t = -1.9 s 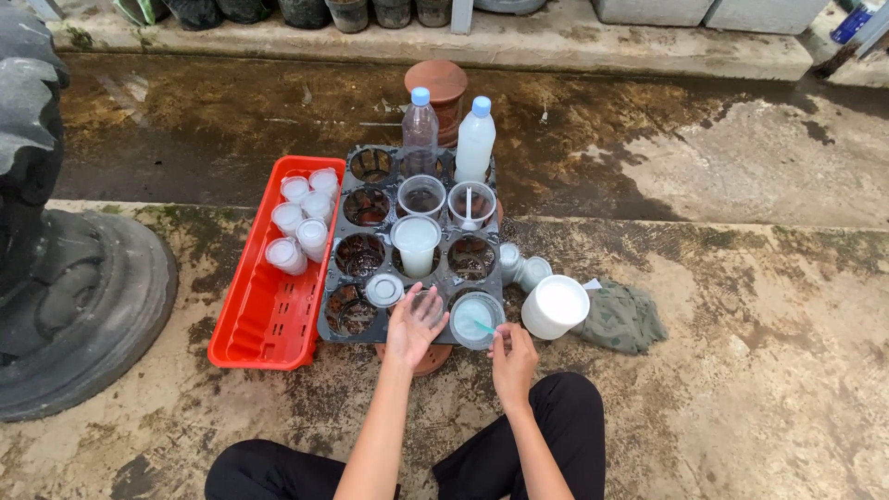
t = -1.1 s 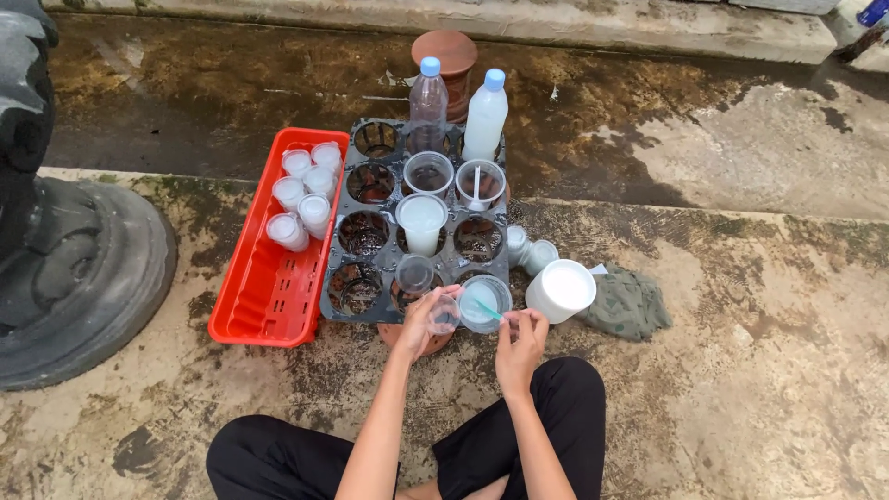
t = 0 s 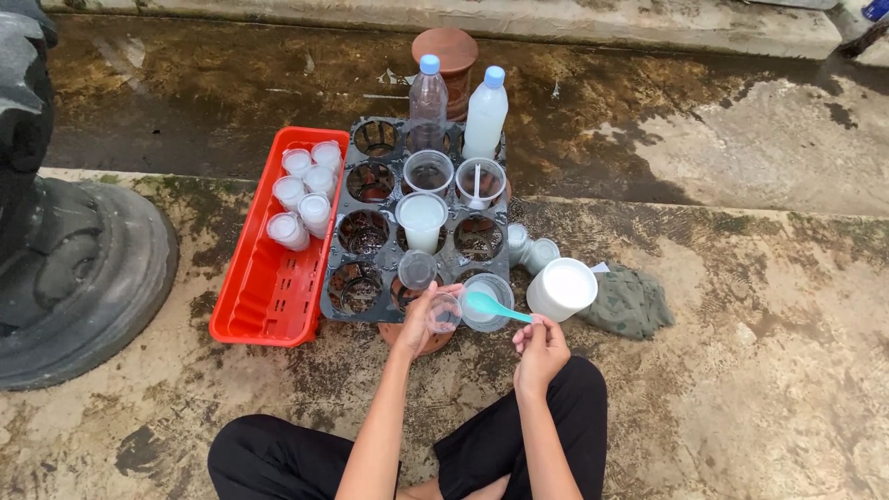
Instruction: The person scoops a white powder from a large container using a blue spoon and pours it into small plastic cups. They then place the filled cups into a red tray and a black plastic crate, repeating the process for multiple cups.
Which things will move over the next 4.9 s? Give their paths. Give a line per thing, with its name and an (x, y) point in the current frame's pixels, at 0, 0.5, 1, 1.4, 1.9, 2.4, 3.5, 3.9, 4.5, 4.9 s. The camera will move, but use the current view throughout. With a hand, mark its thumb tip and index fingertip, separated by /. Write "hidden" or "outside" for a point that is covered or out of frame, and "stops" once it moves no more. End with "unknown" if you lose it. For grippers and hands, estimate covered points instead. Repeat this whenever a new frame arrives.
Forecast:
teal plastic spoon: (497, 308) (477, 307) (461, 308) (496, 298) (491, 309) (500, 304) (493, 298) stops
right hand: (536, 320)/(532, 313) (521, 310)/(514, 304) (488, 319)/(478, 309) (533, 316)/(527, 313) (518, 316)/(513, 314) (540, 318)/(536, 314) (526, 325)/(526, 317) (518, 316)/(515, 313) (531, 319)/(528, 314) (532, 316)/(528, 310)

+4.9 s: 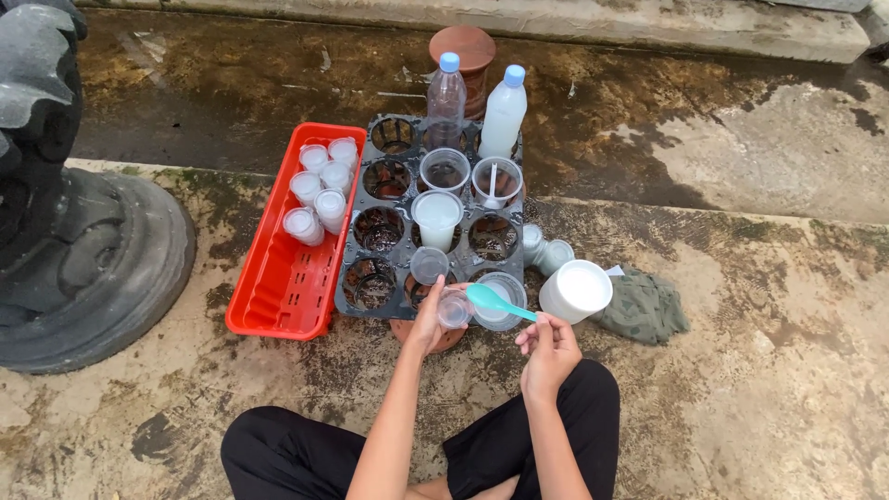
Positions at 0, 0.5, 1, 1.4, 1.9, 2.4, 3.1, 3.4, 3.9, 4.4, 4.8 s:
teal plastic spoon: (500, 303) (474, 310) (513, 304) (499, 310) (508, 307) (482, 308) (510, 308) (499, 311) (503, 308) (504, 306) (483, 309)
right hand: (543, 318)/(538, 313) (500, 340)/(498, 329) (547, 320)/(543, 316) (528, 319)/(523, 317) (548, 323)/(544, 317) (520, 323)/(515, 318) (541, 326)/(538, 323) (525, 322)/(519, 319) (541, 322)/(538, 317) (548, 323)/(543, 321) (522, 322)/(516, 320)

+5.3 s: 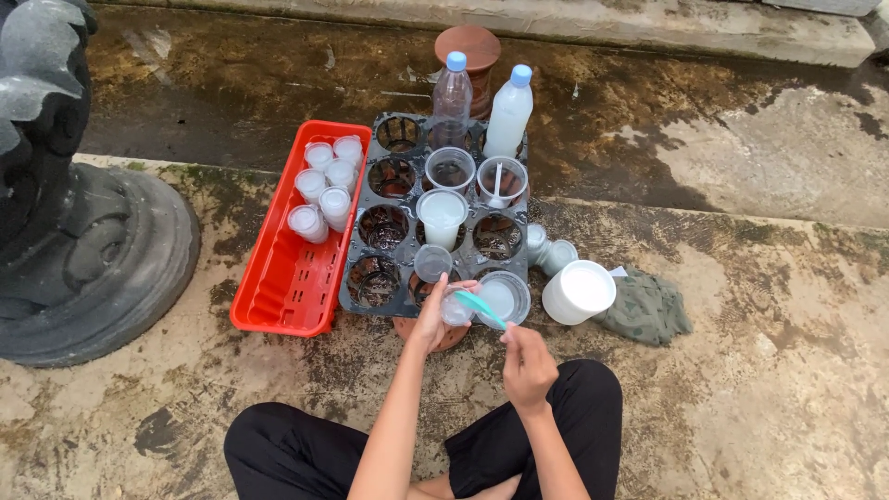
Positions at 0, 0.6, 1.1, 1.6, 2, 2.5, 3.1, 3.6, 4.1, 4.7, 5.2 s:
teal plastic spoon: (481, 307) (507, 309) (513, 307) (501, 304) (482, 307) (514, 305) (508, 308) (504, 305) (478, 308) (514, 307) (504, 308)
right hand: (513, 324)/(505, 324) (534, 320)/(532, 318) (548, 324)/(546, 320) (544, 321)/(539, 318) (514, 326)/(503, 324) (547, 321)/(542, 319) (544, 324)/(541, 319) (546, 323)/(543, 320) (505, 340)/(503, 329) (545, 322)/(541, 319) (535, 320)/(530, 318)

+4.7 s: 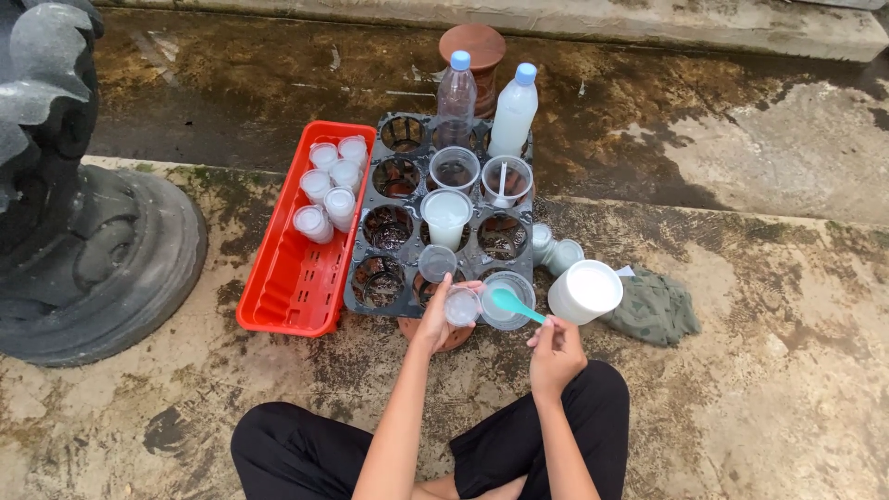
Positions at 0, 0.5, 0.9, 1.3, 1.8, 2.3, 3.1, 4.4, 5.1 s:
teal plastic spoon: (518, 306) (508, 307) (517, 303) (503, 303) (483, 306) (521, 304) (511, 307) (502, 299) (519, 304)
right hand: (549, 320)/(546, 318) (540, 319)/(534, 316) (556, 321)/(553, 317) (544, 318)/(541, 314) (503, 340)/(503, 330) (557, 324)/(553, 321) (544, 322)/(540, 317) (534, 325)/(535, 322) (549, 323)/(545, 322)

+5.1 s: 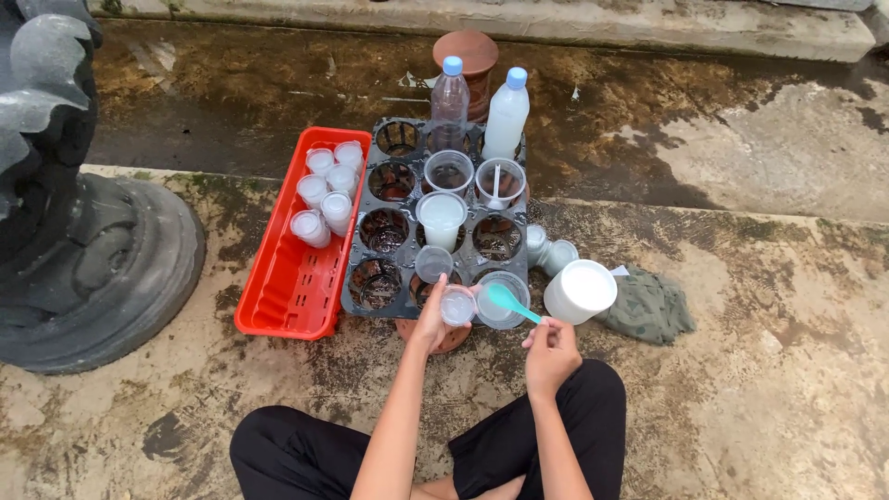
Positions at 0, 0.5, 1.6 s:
teal plastic spoon: (514, 304) (503, 309) (487, 304)
right hand: (543, 322)/(540, 322) (531, 321)/(523, 321) (525, 318)/(519, 318)

